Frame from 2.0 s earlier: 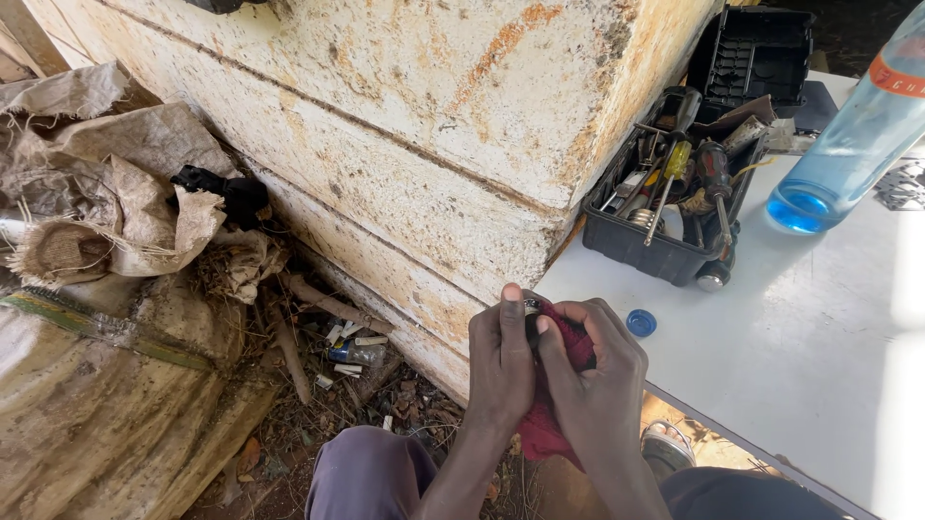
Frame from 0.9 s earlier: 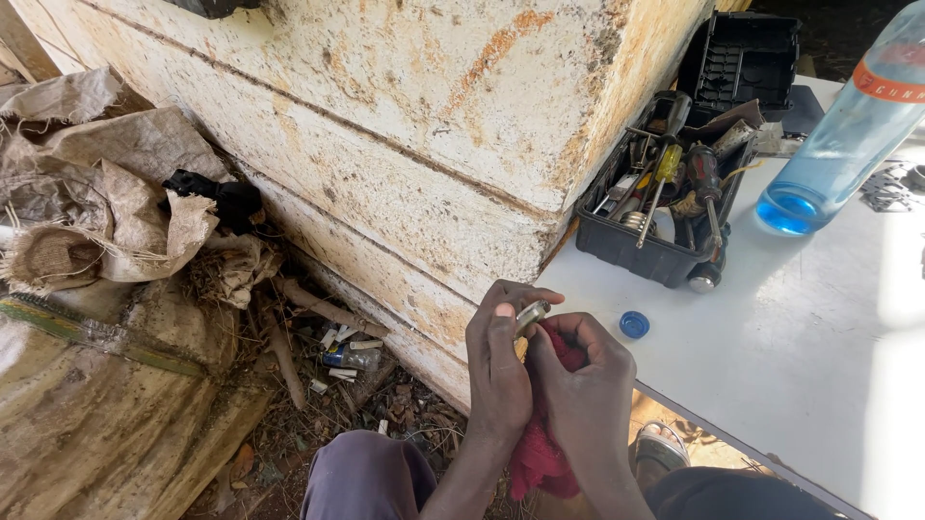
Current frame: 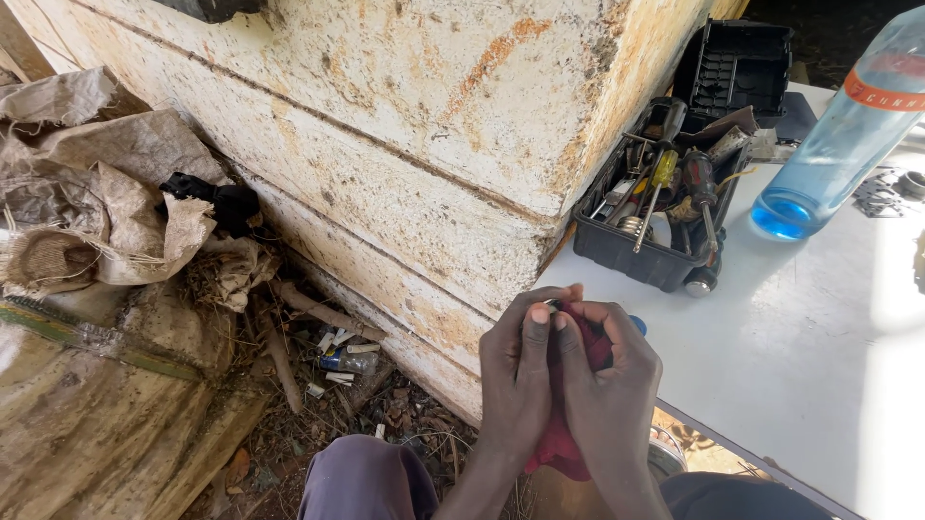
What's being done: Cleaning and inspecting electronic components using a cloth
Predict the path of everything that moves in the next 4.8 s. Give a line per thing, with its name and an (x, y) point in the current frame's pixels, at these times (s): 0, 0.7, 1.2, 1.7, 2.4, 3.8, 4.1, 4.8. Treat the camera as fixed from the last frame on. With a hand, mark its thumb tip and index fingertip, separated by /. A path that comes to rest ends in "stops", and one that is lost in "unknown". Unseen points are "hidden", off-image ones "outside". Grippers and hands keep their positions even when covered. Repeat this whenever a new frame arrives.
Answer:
silver ring-shaped dial: (552, 306) (533, 317) (540, 309) (524, 311) (514, 311) (532, 315) (546, 315) (522, 315)
dark red cloth: (559, 426) (550, 420) (550, 435) (556, 437) (545, 432) (545, 439) (550, 436) (563, 411)
left hand: (539, 308)/(572, 301) (513, 317)/(560, 293) (522, 305)/(565, 300) (495, 301)/(531, 286) (496, 296)/(528, 287) (503, 299)/(553, 295) (514, 299)/(572, 310) (497, 288)/(529, 299)
right hand: (560, 317)/(558, 317) (550, 324)/(552, 329) (544, 328)/(542, 334) (539, 345)/(526, 342) (534, 347)/(518, 336) (536, 341)/(539, 342) (545, 327)/(552, 327) (574, 318)/(582, 310)

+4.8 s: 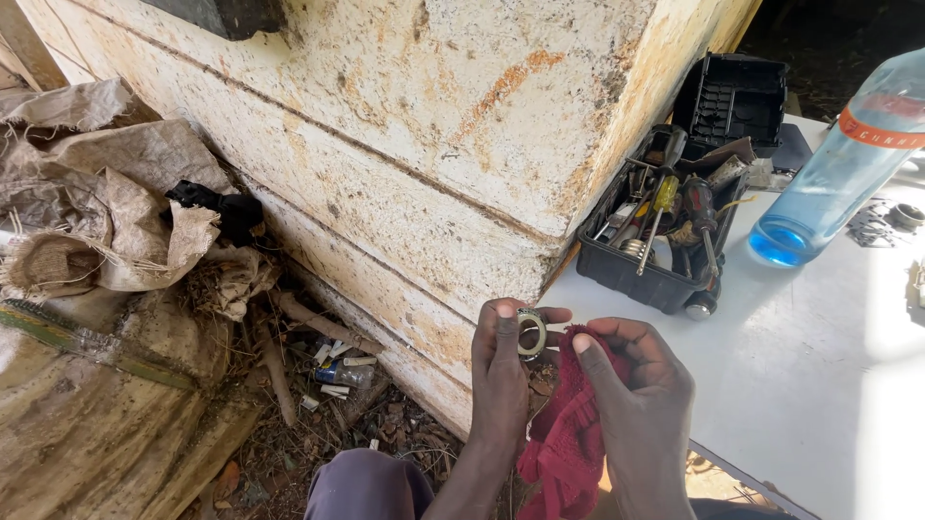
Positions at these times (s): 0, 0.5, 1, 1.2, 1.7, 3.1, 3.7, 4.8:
silver ring-shaped dial: (528, 334) (523, 326) (531, 330) (531, 332) (531, 333) (542, 347) (526, 336) (529, 330)
dark red cloth: (567, 430) (561, 437) (563, 421) (561, 424) (554, 437) (561, 442) (547, 443) (541, 456)
left hand: (505, 306)/(535, 318) (530, 319)/(531, 317) (538, 317)/(547, 339) (535, 318)/(548, 350) (536, 323)/(541, 361) (543, 330)/(547, 356) (547, 331)/(548, 352) (536, 321)/(544, 345)
right hand: (579, 338)/(586, 330) (561, 350)/(561, 348) (570, 334)/(581, 327) (566, 335)/(571, 332) (563, 339)/(563, 340) (572, 342)/(583, 329) (559, 349)/(560, 348) (553, 353)/(559, 348)

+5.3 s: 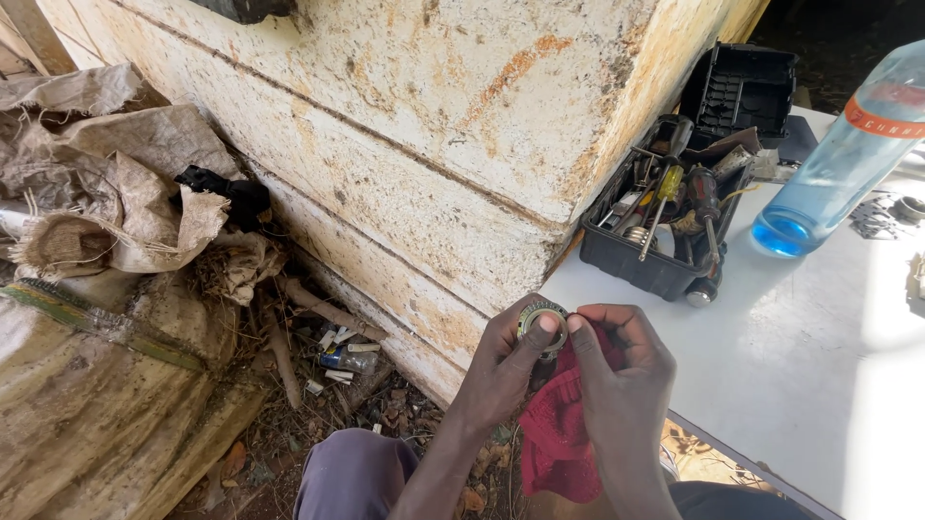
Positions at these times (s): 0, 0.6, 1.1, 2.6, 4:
silver ring-shaped dial: (543, 326) (541, 347) (533, 339) (531, 336) (545, 334)
left hand: (552, 316)/(550, 350) (526, 305)/(545, 360) (527, 298)/(534, 326) (537, 305)/(547, 303) (529, 304)/(546, 305)
right hand: (572, 320)/(575, 319) (564, 331)/(564, 329) (553, 338)/(555, 338) (558, 321)/(557, 324) (572, 345)/(576, 337)

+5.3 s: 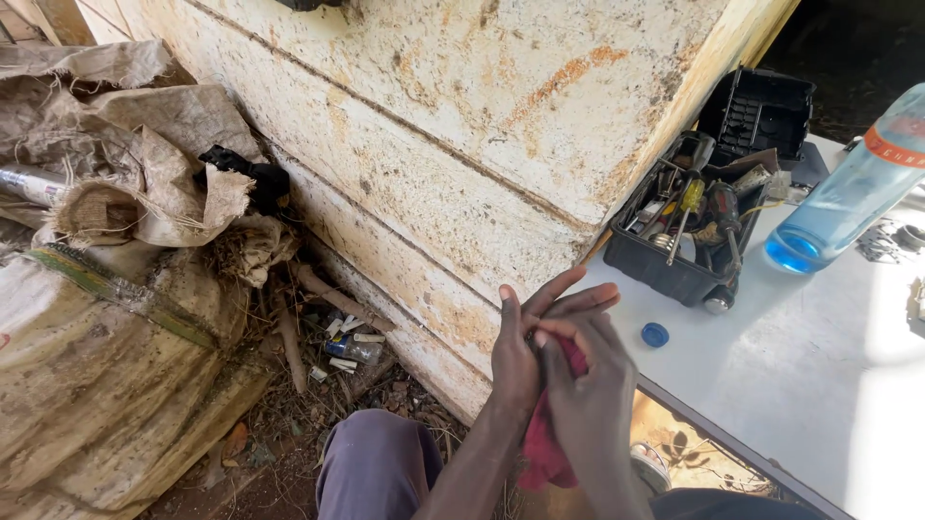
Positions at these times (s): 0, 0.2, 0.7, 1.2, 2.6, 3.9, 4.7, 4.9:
silver ring-shaped dial: hidden hidden (536, 342) (539, 349) (552, 326) (541, 317) stops
dark red cloth: (546, 430) (543, 436) (544, 440) (554, 441) (550, 424) (551, 417) stops
left hand: (506, 289)/(587, 276) (496, 288)/(580, 269) (489, 281)/(558, 262) (495, 282)/(560, 260) (532, 291)/(581, 297) (532, 307)/(573, 296) stops
right hand: (537, 351)/(527, 343) (538, 338)/(532, 330) (548, 357)/(548, 352) (562, 354)/(563, 350) (566, 334)/(572, 331) (548, 320)/(545, 323) (553, 311)/(548, 317) (548, 311)/(546, 317)

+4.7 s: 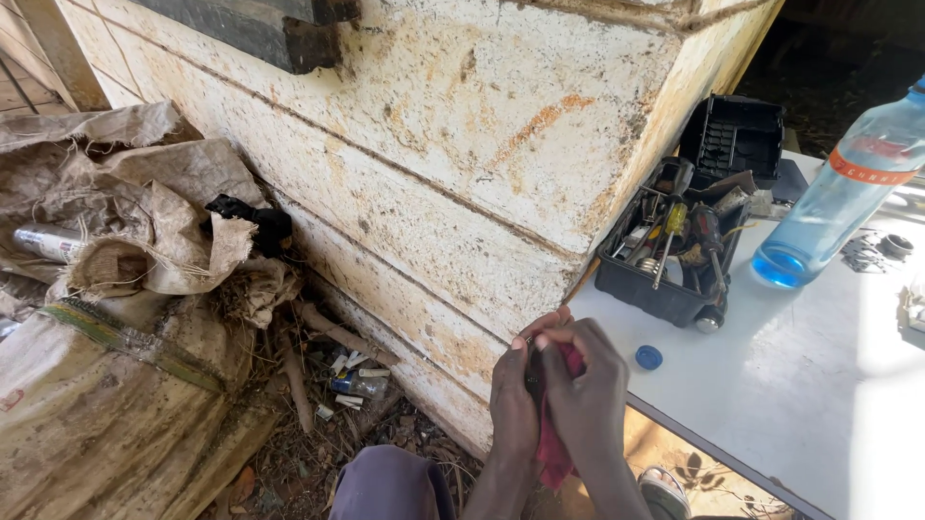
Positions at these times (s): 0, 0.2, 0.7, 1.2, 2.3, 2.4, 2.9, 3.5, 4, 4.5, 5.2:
silver ring-shaped dial: (532, 345) (531, 345) (529, 345) (531, 345) (525, 356) (528, 352) (527, 356) (527, 361) (515, 358) (514, 363) (522, 355)
dark red cloth: (552, 441) (549, 441) (552, 433) (542, 448) (553, 440) (553, 443) (547, 447) (549, 448) (539, 459) (538, 477) (539, 473)
left hand: (522, 338)/(562, 318) (523, 339)/(560, 319) (515, 339)/(555, 316) (518, 340)/(556, 315) (505, 333)/(552, 324) (512, 336)/(559, 328) (515, 336)/(559, 331) (511, 335)/(562, 326) (493, 335)/(543, 322) (488, 337)/(538, 325) (495, 340)/(543, 328)
right hand: (546, 339)/(542, 346) (541, 340)/(540, 346) (542, 349)/(540, 349) (535, 355)/(530, 351) (545, 353)/(549, 348) (542, 352)/(539, 349) (536, 354)/(526, 353) (548, 350)/(545, 348) (537, 364)/(533, 367) (524, 393)/(517, 393) (527, 382)/(521, 378)

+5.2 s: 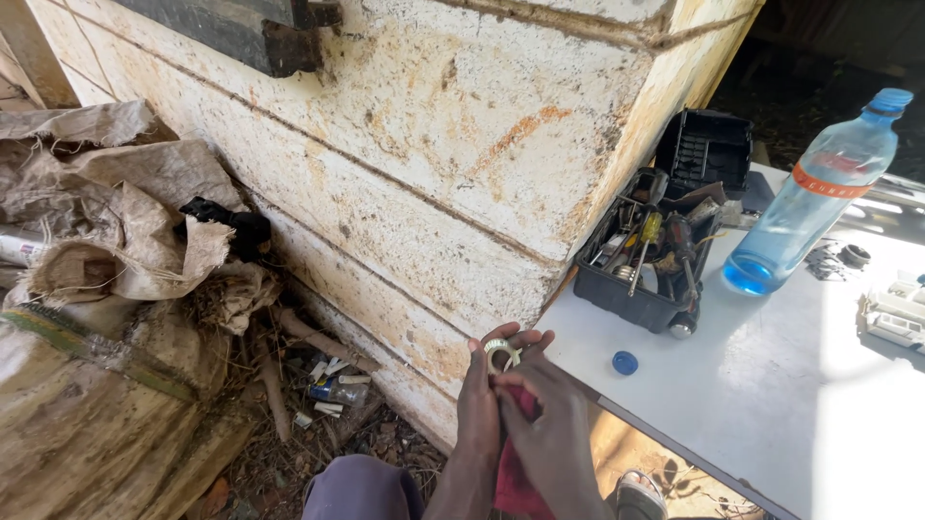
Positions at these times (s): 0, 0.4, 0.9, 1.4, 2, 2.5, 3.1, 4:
silver ring-shaped dial: (500, 357) (503, 353) (601, 409) (742, 350) (723, 323) stops
dark red cloth: (516, 474) (527, 455) (610, 505) (784, 490) (760, 468) (749, 443) (652, 447) (599, 439)
left hand: (474, 341)/(521, 330) (514, 342)/(513, 339) (592, 370)/(603, 369) (604, 374)/(611, 374) (580, 361)/(597, 369) (566, 353)/(580, 363) (648, 419)/(652, 412) (606, 396)/(608, 403)
right hand: (504, 383)/(499, 379) (529, 383)/(527, 380) (597, 402)/(598, 412) (747, 348)/(739, 373) (745, 322)/(732, 327) (786, 337)/(752, 326) (640, 441)/(656, 428) (582, 448)/(561, 426)

